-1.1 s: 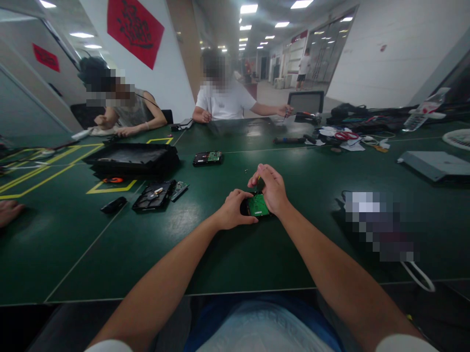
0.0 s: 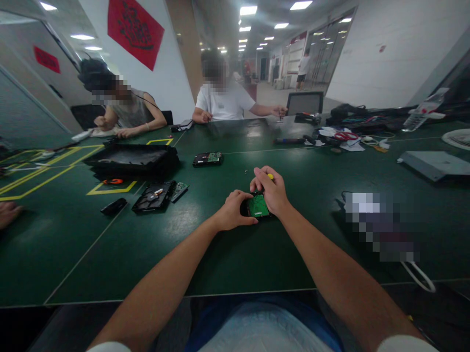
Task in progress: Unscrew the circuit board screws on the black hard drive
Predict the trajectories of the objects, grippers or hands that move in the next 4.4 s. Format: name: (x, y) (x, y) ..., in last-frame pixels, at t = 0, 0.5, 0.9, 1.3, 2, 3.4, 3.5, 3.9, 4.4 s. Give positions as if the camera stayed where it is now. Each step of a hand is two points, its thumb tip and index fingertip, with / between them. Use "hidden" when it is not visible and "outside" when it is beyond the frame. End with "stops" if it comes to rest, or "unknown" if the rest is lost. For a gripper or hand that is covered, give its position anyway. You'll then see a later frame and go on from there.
yellow and black screwdriver: (267, 180) (268, 182) (270, 181) (265, 180) (262, 181) (262, 178) (263, 179) (263, 178) (286, 167)
right hand: (257, 168)/(261, 182) (254, 172)/(260, 188) (256, 169)/(261, 186) (269, 163)/(259, 180) (265, 175)/(262, 175) (263, 185)/(262, 166) (262, 185)/(261, 167) (262, 185)/(265, 165) (281, 172)/(289, 153)

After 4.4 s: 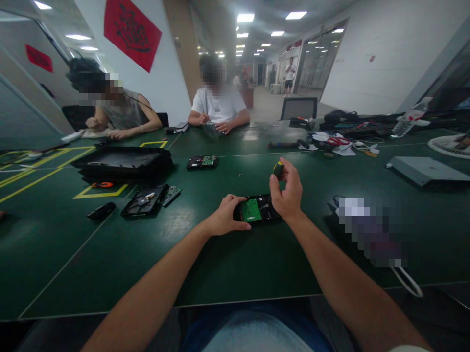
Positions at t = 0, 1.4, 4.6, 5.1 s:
black hard drive with green circuit board: (257, 209) (251, 204) (251, 209) (245, 212)
yellow and black screwdriver: (278, 172) (270, 178) (270, 201) (269, 196)
left hand: (250, 227)/(249, 198) (271, 219)/(265, 222) unknown
right hand: (273, 177)/(281, 158) (267, 182)/(272, 161) (266, 208)/(269, 210) (263, 202)/(268, 206)

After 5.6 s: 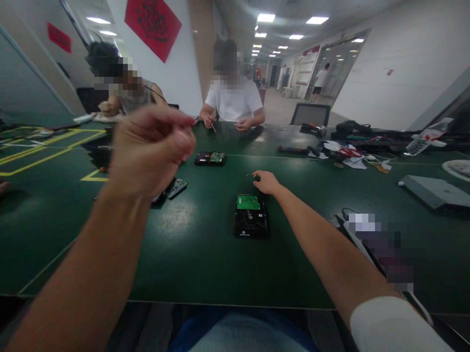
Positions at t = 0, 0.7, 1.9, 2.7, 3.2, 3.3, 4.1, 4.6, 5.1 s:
black hard drive with green circuit board: (251, 215) (251, 215) (251, 215) (253, 219) (255, 223) (254, 222) (258, 227) (255, 223) (256, 224)
yellow and black screwdriver: (257, 179) (254, 175) (272, 194) (273, 196) (269, 199) (268, 198) (272, 200) (272, 198) (267, 200)
left hand: (198, 142)/(200, 138) (227, 187)/(226, 196) (240, 191)/(244, 189) (253, 216)/(253, 196) (254, 217)/(253, 197) (254, 218)/(253, 198) (256, 220)/(257, 201) (257, 216)/(255, 199) (258, 216)/(255, 201)
right hand: (256, 182)/(254, 175) (252, 175)/(252, 174) (268, 196)/(269, 197) (271, 197)/(271, 196) (263, 199)/(262, 200) (263, 199)/(262, 201) (266, 204)/(265, 205) (265, 201)/(265, 203) (261, 202)/(260, 204)

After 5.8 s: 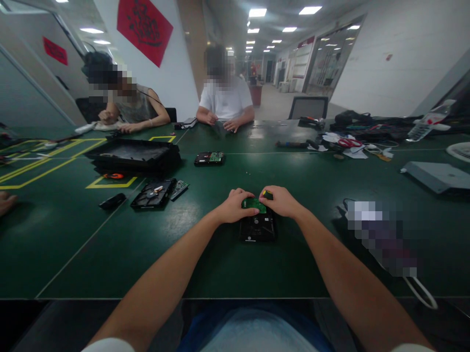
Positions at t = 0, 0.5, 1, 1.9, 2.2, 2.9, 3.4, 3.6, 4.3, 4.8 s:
yellow and black screwdriver: (267, 196) (267, 195) (266, 194) (282, 171) (277, 175) (274, 177) (276, 176) (277, 177) (271, 173) (270, 177)
right hand: (261, 198)/(261, 199) (260, 198)/(261, 199) (260, 198)/(262, 199) (274, 174)/(282, 163) (268, 178)/(274, 164) (266, 179)/(272, 166) (267, 179)/(273, 167) (268, 179)/(272, 167) (268, 178)/(270, 162) (267, 180)/(268, 165)

